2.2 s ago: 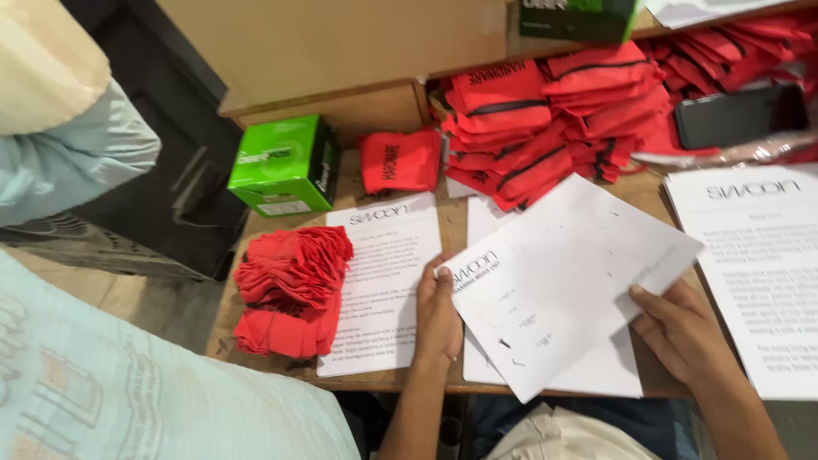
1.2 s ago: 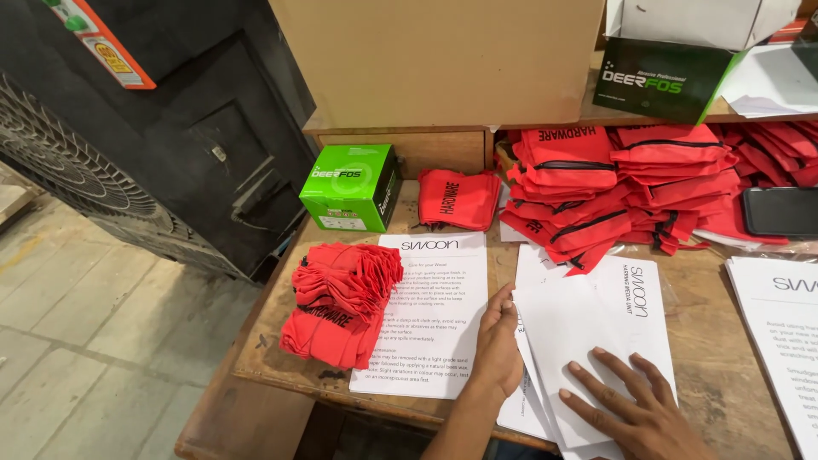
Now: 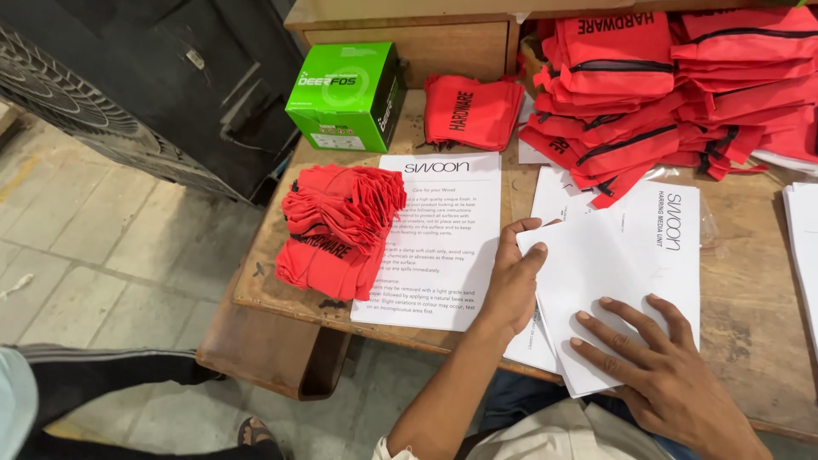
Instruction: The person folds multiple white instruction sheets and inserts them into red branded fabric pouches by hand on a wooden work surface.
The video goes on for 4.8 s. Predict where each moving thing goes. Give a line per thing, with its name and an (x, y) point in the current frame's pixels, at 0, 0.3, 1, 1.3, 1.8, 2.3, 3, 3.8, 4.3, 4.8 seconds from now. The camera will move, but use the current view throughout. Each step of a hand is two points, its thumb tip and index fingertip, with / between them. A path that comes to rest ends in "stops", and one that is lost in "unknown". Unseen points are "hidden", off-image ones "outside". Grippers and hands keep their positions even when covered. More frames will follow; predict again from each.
white instruction sheet: (588, 300) (588, 298) (605, 313) (605, 314) (609, 310) (610, 302) (638, 347) (627, 340) (625, 258) (590, 276)
left hand: (545, 248)/(542, 223) (543, 248)/(542, 224) (545, 246)/(553, 226) (546, 247)/(553, 228) (547, 247)/(552, 229) (550, 239)/(554, 216) (614, 289)/(627, 276) (614, 289)/(633, 259) (631, 363)/(620, 310) (602, 363)/(591, 323)
right hand: (607, 387)/(570, 338) (611, 388)/(570, 337) (582, 285)/(594, 231) (594, 271)/(610, 228) (636, 306)/(647, 274) (730, 407)/(732, 381) (747, 300)/(732, 295) (668, 347)/(677, 371) (677, 287)/(669, 302) (636, 317)/(635, 290)

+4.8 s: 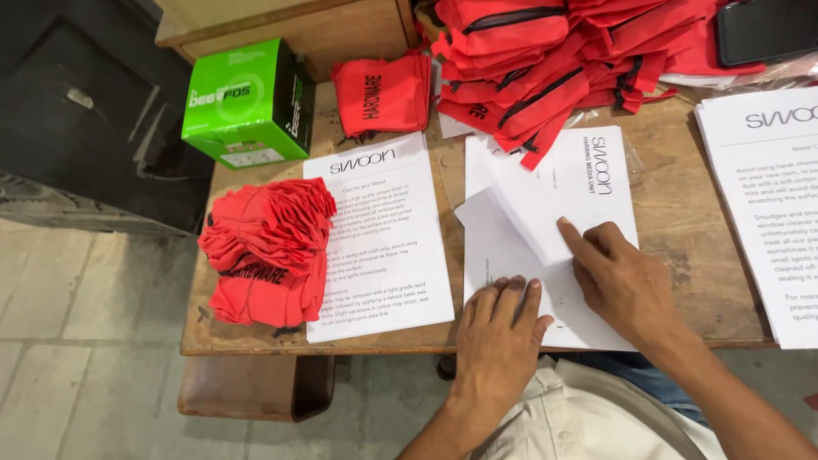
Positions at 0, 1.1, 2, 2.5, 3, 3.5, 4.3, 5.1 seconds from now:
white instruction sheet: (524, 236) (516, 234) (530, 222) (529, 221) (527, 225) (525, 218) (516, 223) (510, 279)
left hand: (551, 321)/(533, 285) (518, 315)/(516, 287) (566, 275)/(570, 239) (547, 270)/(599, 234) (549, 270)/(588, 237) (549, 254)/(569, 206) (535, 299)/(537, 249) unknown
right hand: (577, 265)/(570, 239) (578, 277)/(534, 242) (612, 298)/(592, 262) (608, 293)/(594, 256) (606, 288)/(598, 249) (605, 285)/(604, 272) (554, 211)/(551, 204) unknown

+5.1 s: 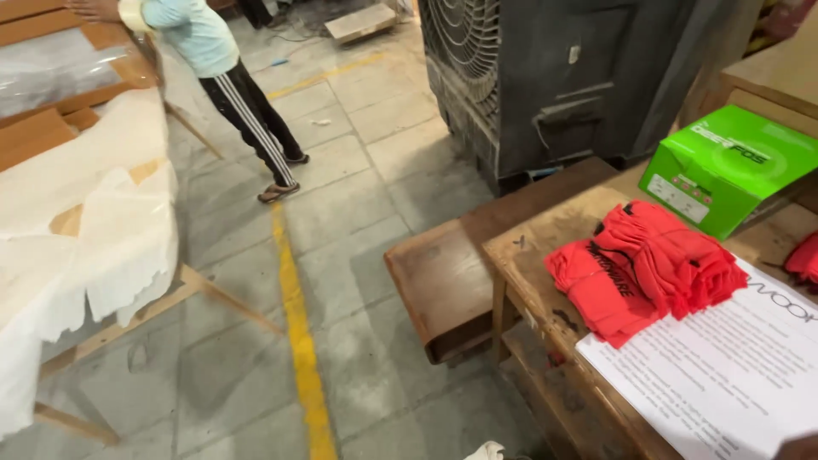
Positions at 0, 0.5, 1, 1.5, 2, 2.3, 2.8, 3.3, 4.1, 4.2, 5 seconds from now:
red HARDWARE zip pouch: (806, 259) (806, 259) outside outside outside outside outside outside outside outside outside

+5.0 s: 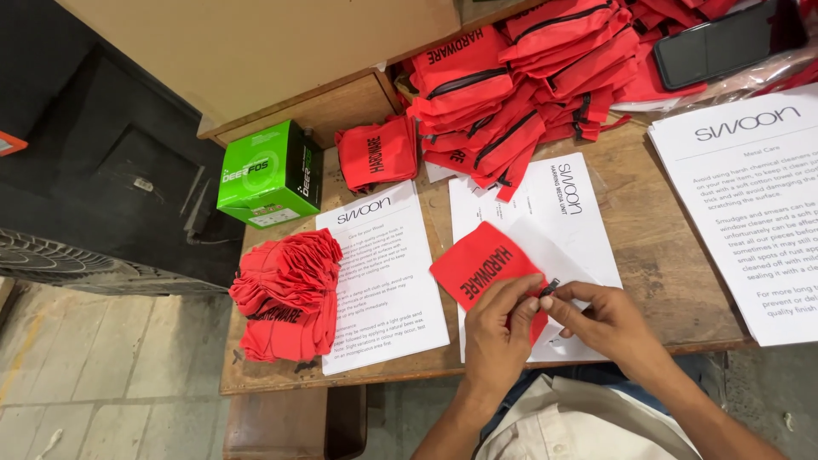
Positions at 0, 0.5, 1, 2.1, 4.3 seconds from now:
white instruction sheet: (547, 264) (547, 264) (547, 264) (603, 237) (559, 332)
red HARDWARE zip pouch: (491, 279) (488, 292) (489, 290) (497, 272) (556, 214)
left hand: (535, 296)/(539, 276) (545, 312)/(562, 282) (534, 301)/(538, 296) (522, 302)/(517, 291) (551, 307)/(553, 277)
right hand: (550, 308)/(543, 309) (566, 311)/(551, 318) (563, 306)/(553, 313) (598, 277)/(600, 263) (608, 331)/(606, 321)

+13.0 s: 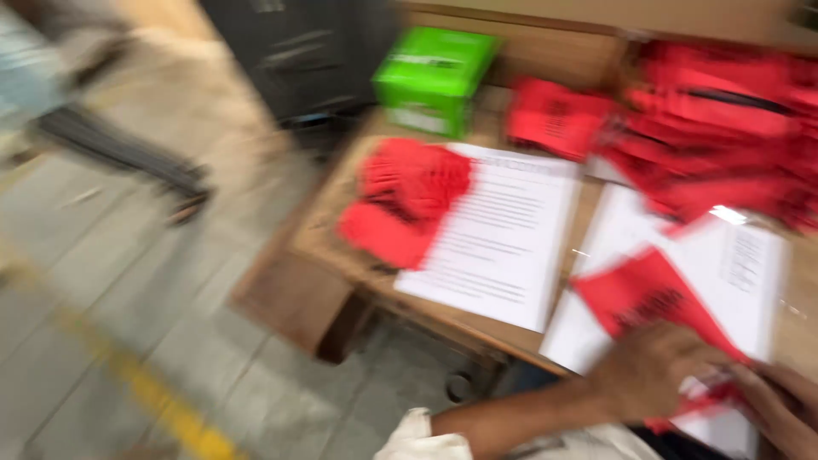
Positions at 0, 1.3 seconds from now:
red HARDWARE zip pouch: (652, 317) (739, 358)
left hand: (712, 398)/(717, 367) (801, 401)/outside
right hand: (736, 398)/(738, 369) outside

